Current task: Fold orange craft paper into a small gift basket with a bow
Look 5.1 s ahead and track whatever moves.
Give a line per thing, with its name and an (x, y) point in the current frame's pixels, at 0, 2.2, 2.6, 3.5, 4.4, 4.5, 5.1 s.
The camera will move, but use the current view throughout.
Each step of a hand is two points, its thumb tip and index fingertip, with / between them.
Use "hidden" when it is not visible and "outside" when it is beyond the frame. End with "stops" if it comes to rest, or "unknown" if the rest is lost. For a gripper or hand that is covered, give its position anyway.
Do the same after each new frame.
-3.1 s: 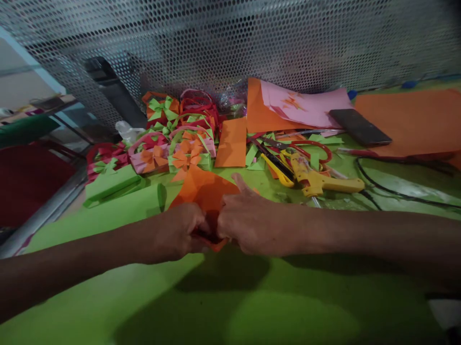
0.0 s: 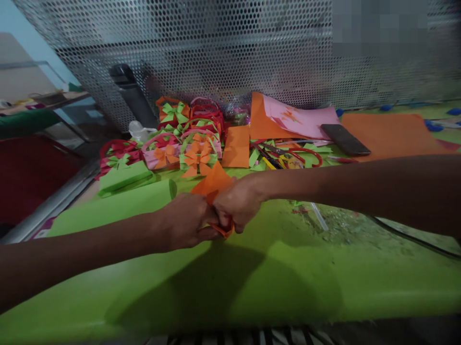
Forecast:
partly folded orange craft paper: (214, 189) (214, 190) (214, 191) (215, 192) (209, 168) stops

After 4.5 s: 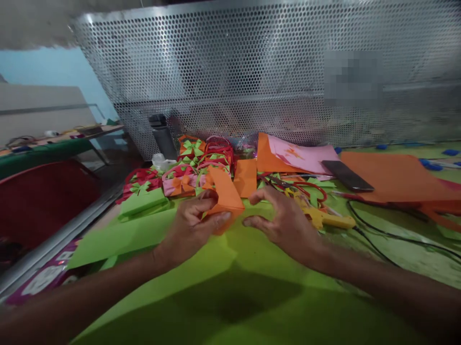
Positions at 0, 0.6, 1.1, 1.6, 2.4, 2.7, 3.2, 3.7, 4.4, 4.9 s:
partly folded orange craft paper: (226, 198) (226, 200) (225, 202) (223, 205) (229, 211) (234, 213) (236, 216) (238, 215) (236, 209) (235, 204)
left hand: (229, 212)/(230, 218) (235, 225)/(244, 223) (237, 228)/(245, 227) (237, 229)/(241, 225) (238, 230)/(238, 231) (228, 225)/(228, 228) (226, 222)/(227, 229) (224, 219)/(229, 218) (234, 224)/(233, 226) (241, 229)/(246, 226)
right hand: (245, 217)/(250, 203) (241, 224)/(243, 229) (244, 225)/(247, 233) (244, 226)/(245, 230) (251, 226)/(249, 236) (256, 226)/(254, 234) (258, 222)/(256, 230) (259, 220)/(258, 228) (254, 221)/(255, 227) (247, 229)/(251, 226)

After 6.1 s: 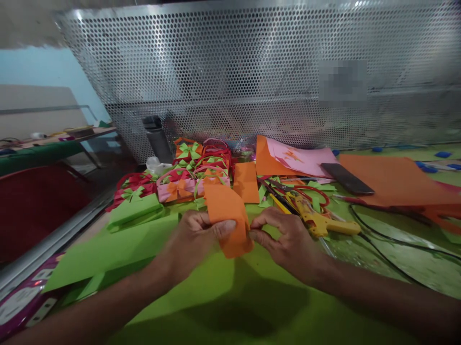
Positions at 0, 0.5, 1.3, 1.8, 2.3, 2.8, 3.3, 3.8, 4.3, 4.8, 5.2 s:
partly folded orange craft paper: (231, 217) (238, 228) (252, 212) (255, 292) (269, 315) (272, 320) (265, 317) (248, 301) (243, 288) (244, 245) (238, 235)
left hand: (237, 225)/(244, 226) (232, 217)/(237, 212) (245, 240)/(244, 213) unknown
right hand: (251, 232)/(253, 235) (246, 245)/(247, 230) (279, 222)/(260, 211) (260, 231)/(267, 248) (264, 250)/(258, 256) (258, 257)/(257, 263) (266, 248)/(275, 262) (272, 243)/(282, 259) (253, 228)/(255, 237) (266, 215)/(260, 212) (262, 213)/(258, 217)

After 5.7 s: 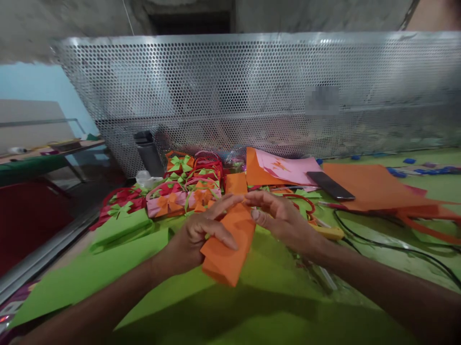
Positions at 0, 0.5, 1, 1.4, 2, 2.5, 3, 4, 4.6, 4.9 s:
partly folded orange craft paper: (232, 243) (232, 242) (232, 217) (252, 217) (244, 217) (240, 218) (228, 247) (228, 247) (233, 262) (230, 260)
left hand: (234, 245)/(235, 253) (220, 220)/(228, 213) (203, 203)/(212, 195) (234, 240)/(234, 207) (235, 229)/(232, 210) (223, 211)/(227, 214) (223, 219)/(221, 223) (209, 233)/(220, 228) (216, 246)/(221, 240) (215, 246)/(222, 240)
right hand: (250, 212)/(245, 199) (252, 220)/(249, 206) (243, 305)/(234, 286) (231, 252)/(229, 231) (249, 231)/(258, 245) (244, 249)/(236, 248) (249, 275)/(248, 276) (247, 277)/(254, 277) (253, 303)/(259, 302) (251, 298)/(260, 302)

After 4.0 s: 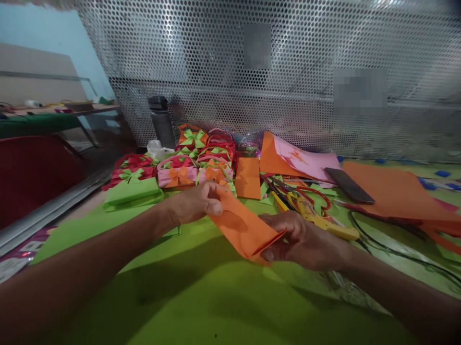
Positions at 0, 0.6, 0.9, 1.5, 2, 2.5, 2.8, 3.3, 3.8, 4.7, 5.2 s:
partly folded orange craft paper: (245, 227) (248, 242) (245, 240) (245, 242) (261, 210) (265, 219) (263, 228) (266, 229) (268, 231) (271, 230) (273, 230)
left hand: (228, 209)/(235, 207) (232, 224)/(235, 220) (231, 223)/(236, 219) (231, 231)/(235, 223) (230, 216)/(245, 193) (246, 254)/(244, 254) (230, 279)/(222, 288) (230, 315)/(227, 308) (238, 338)/(231, 306) outside/(239, 292) outside/(239, 290)
right hand: (262, 259)/(270, 261) (268, 285)/(274, 286) (264, 280)/(275, 286) (263, 278)/(272, 289) (269, 243)/(267, 253) (259, 257)/(253, 258) (252, 287)/(247, 264) (250, 261)/(251, 259) (247, 268)/(247, 267) (252, 268)/(245, 260) (248, 267)/(244, 259)

